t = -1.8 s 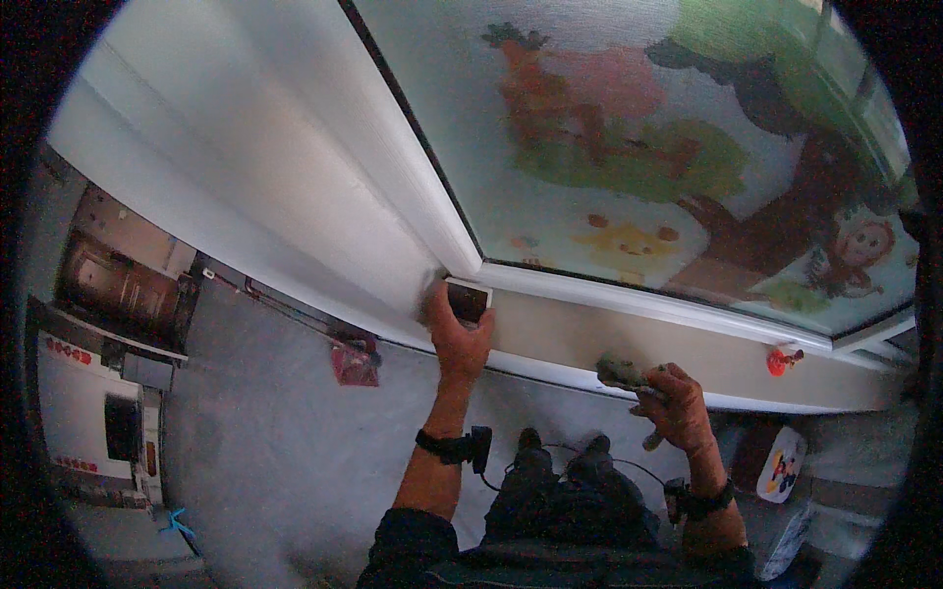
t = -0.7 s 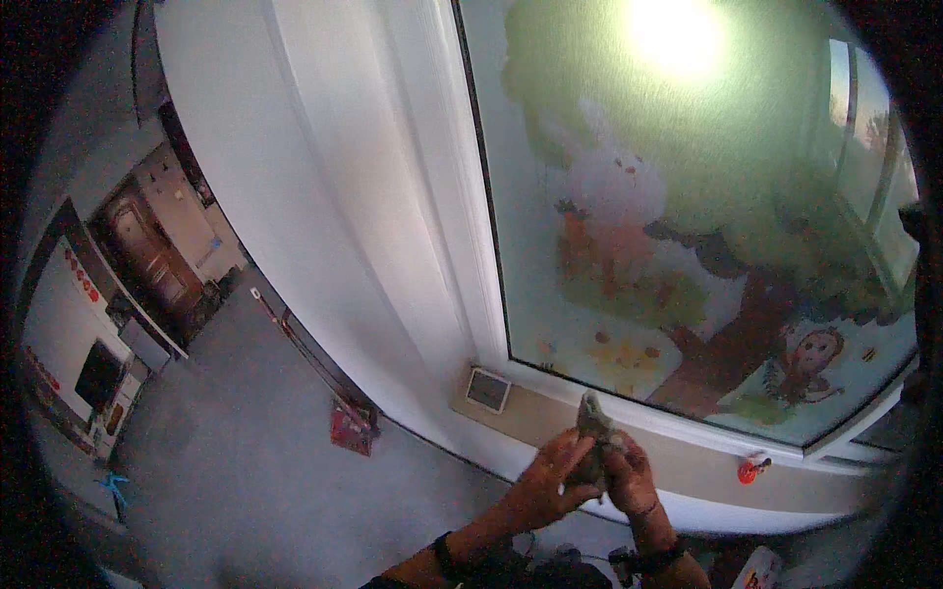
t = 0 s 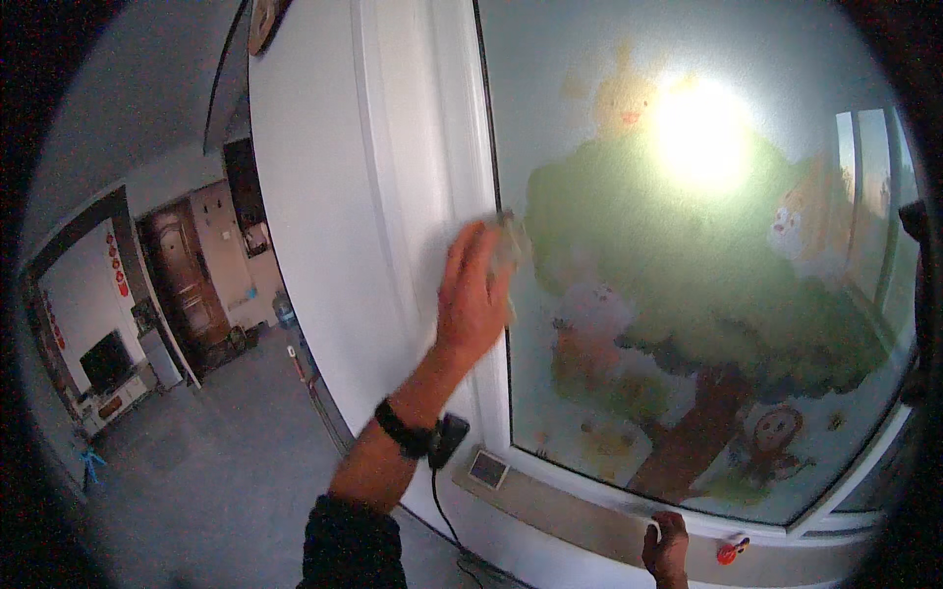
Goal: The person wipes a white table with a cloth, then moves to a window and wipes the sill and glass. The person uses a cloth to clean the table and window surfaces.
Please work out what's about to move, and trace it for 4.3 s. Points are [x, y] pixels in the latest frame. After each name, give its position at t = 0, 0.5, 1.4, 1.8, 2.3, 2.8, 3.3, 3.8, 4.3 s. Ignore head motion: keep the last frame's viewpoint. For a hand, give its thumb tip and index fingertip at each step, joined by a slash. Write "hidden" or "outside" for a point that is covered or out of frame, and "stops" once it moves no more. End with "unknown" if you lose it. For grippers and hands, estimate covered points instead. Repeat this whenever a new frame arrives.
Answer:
gray-green cleaning cloth: [508, 247] [459, 13] [424, 90] [372, 49] [423, 169] [456, 312] [453, 244] [473, 401] [468, 428]
left hand: [503, 269]/[492, 232] [468, 31]/[451, 2] [418, 125]/[421, 84] [420, 43]/[422, 22] [438, 220]/[447, 200] [452, 342]/[467, 326] [440, 288]/[450, 275] [458, 436]/[468, 425] [458, 458]/[468, 445]
right hand: [650, 532]/[654, 520] [626, 548]/[638, 533] [626, 543]/[634, 531] [626, 542]/[635, 529] [625, 548]/[634, 534] [628, 539]/[636, 525] [636, 526]/[642, 510] [631, 531]/[641, 510] [634, 523]/[642, 506]

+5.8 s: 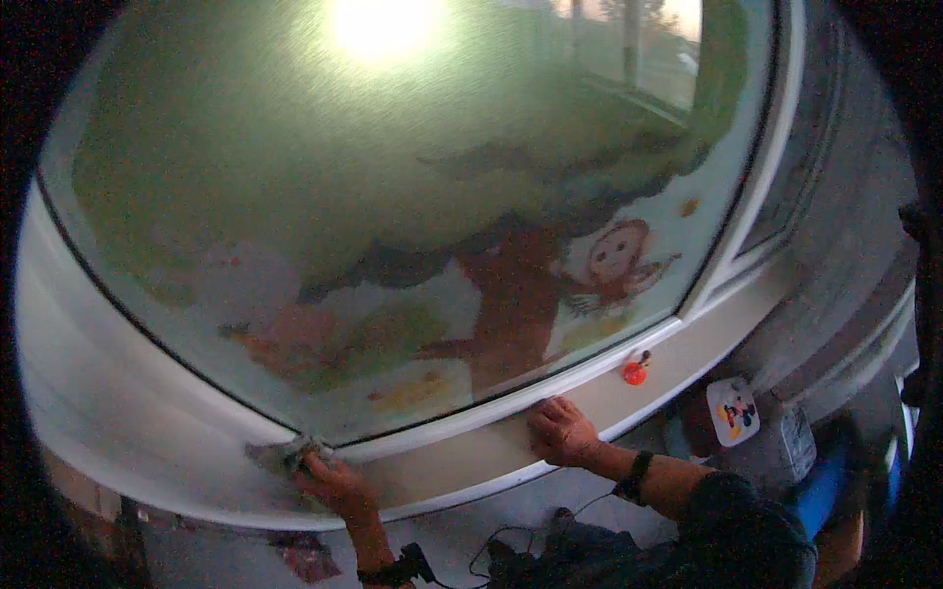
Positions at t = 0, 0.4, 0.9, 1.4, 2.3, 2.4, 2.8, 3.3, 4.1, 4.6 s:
gray-green cleaning cloth: [292, 456] [318, 452] [432, 396] [607, 183] hidden hidden hidden hidden hidden hidden
left hand: [329, 463]/[309, 446] [347, 454]/[316, 442] [437, 415]/[418, 383] [487, 433]/[475, 403] [463, 445]/[460, 432] [464, 444]/[461, 431] [468, 439]/[465, 425] [468, 446]/[464, 432] [500, 449]/[496, 438] [520, 433]/[515, 422]
right hand: [536, 440]/[532, 426] [533, 436]/[531, 424] [484, 441]/[482, 379] [636, 216]/[653, 165] unknown

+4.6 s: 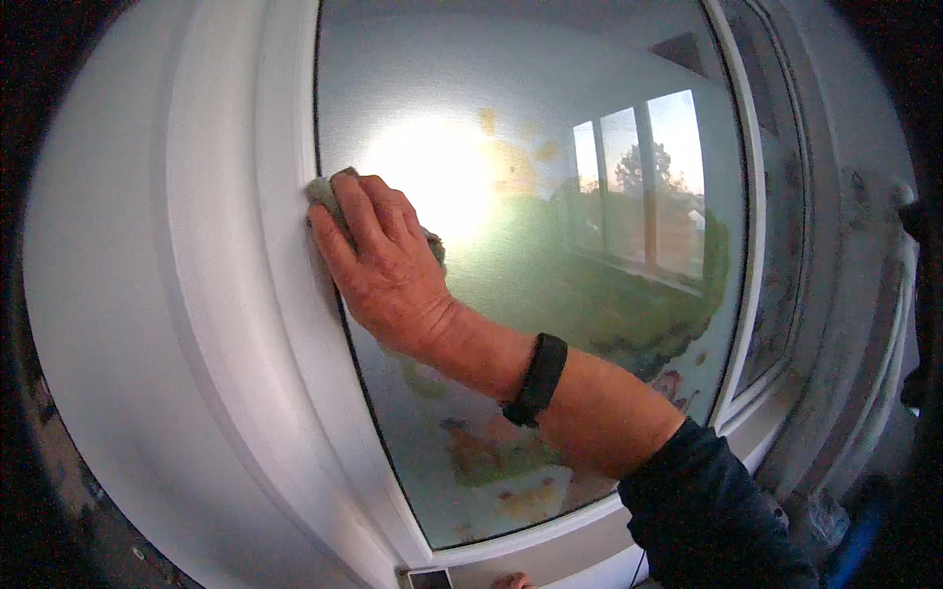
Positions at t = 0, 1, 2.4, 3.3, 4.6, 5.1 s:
gray-green cleaning cloth: [332, 199] [740, 181] [686, 100] [754, 234] [709, 442] [725, 424]
left hand: [528, 586]/[525, 577] outside outside outside outside [640, 552]/[643, 529]
right hand: [341, 254]/[323, 212] [733, 202]/[741, 176] [693, 122]/[684, 99] [754, 245]/[755, 222] [703, 455]/[705, 442] [729, 422]/[731, 408]

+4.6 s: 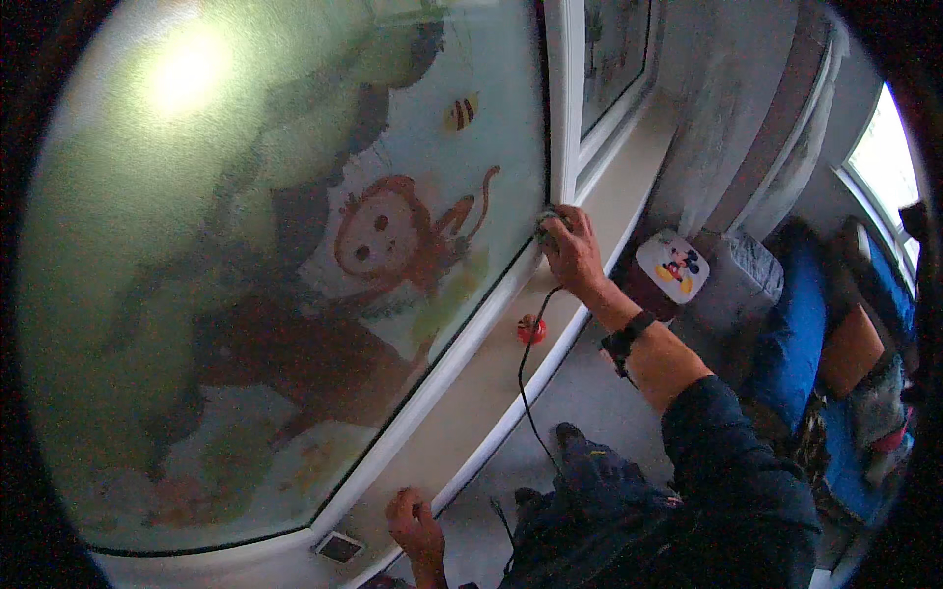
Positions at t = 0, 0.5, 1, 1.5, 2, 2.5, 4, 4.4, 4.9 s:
gray-green cleaning cloth: [548, 227] [559, 210] outside outside outside [580, 115] hidden [522, 53] [544, 193]
left hand: [426, 505]/[420, 495] [506, 409]/[496, 382] [539, 394]/[526, 368] [542, 396]/[524, 383] [536, 390]/[529, 376] [527, 363]/[528, 338] [505, 363]/[498, 346] [495, 360]/[491, 342] [494, 361]/[487, 344]
right hand: [545, 245]/[541, 229] [564, 204]/[561, 184] unknown

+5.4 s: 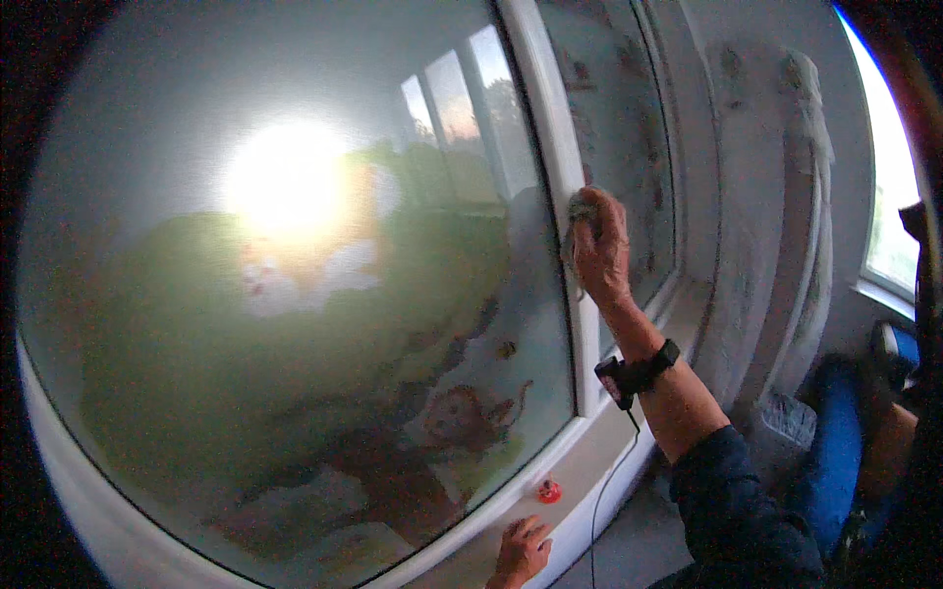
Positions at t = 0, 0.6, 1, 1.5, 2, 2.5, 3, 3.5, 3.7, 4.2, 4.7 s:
gray-green cleaning cloth: [581, 224] [475, 49] [232, 14] hidden outside outside hidden hidden hidden outside outside
left hand: [552, 542]/[548, 529] outside outside outside/[456, 584] outside/[459, 585] outside/[465, 583] outside outside outside outside outside
right hand: [584, 220]/[586, 195] [473, 50]/[483, 17] [224, 33]/outside unknown

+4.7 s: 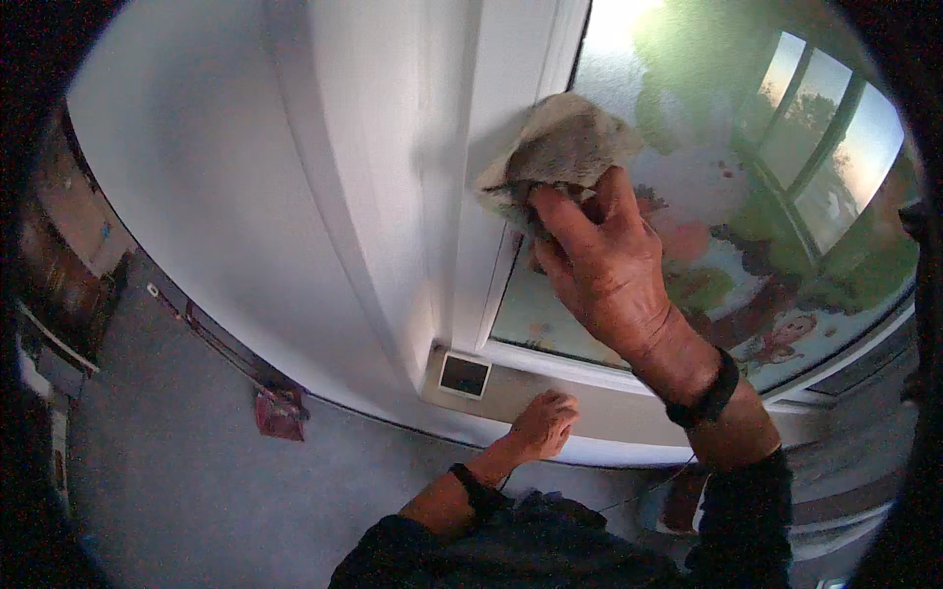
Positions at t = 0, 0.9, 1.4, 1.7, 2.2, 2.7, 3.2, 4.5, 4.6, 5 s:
gray-green cleaning cloth: [557, 155] [501, 341] [532, 347] [585, 363] [721, 381] [495, 337] [569, 358] [814, 354] [821, 350] [907, 248]
left hand: [566, 428]/[573, 418] [574, 440]/[581, 415] [580, 422]/[586, 402] [573, 423]/[579, 414] [575, 422]/[583, 413] [577, 429]/[578, 410] [556, 423]/[562, 412] [554, 399]/[554, 391] stops
right hand: [552, 251]/[533, 200] [513, 373]/[508, 363] [551, 374]/[556, 367] [599, 385]/[605, 374] [711, 400]/[715, 391] [512, 368]/[513, 357] [578, 381]/[583, 371] [810, 354]/[816, 348] [821, 348]/[826, 343] unknown

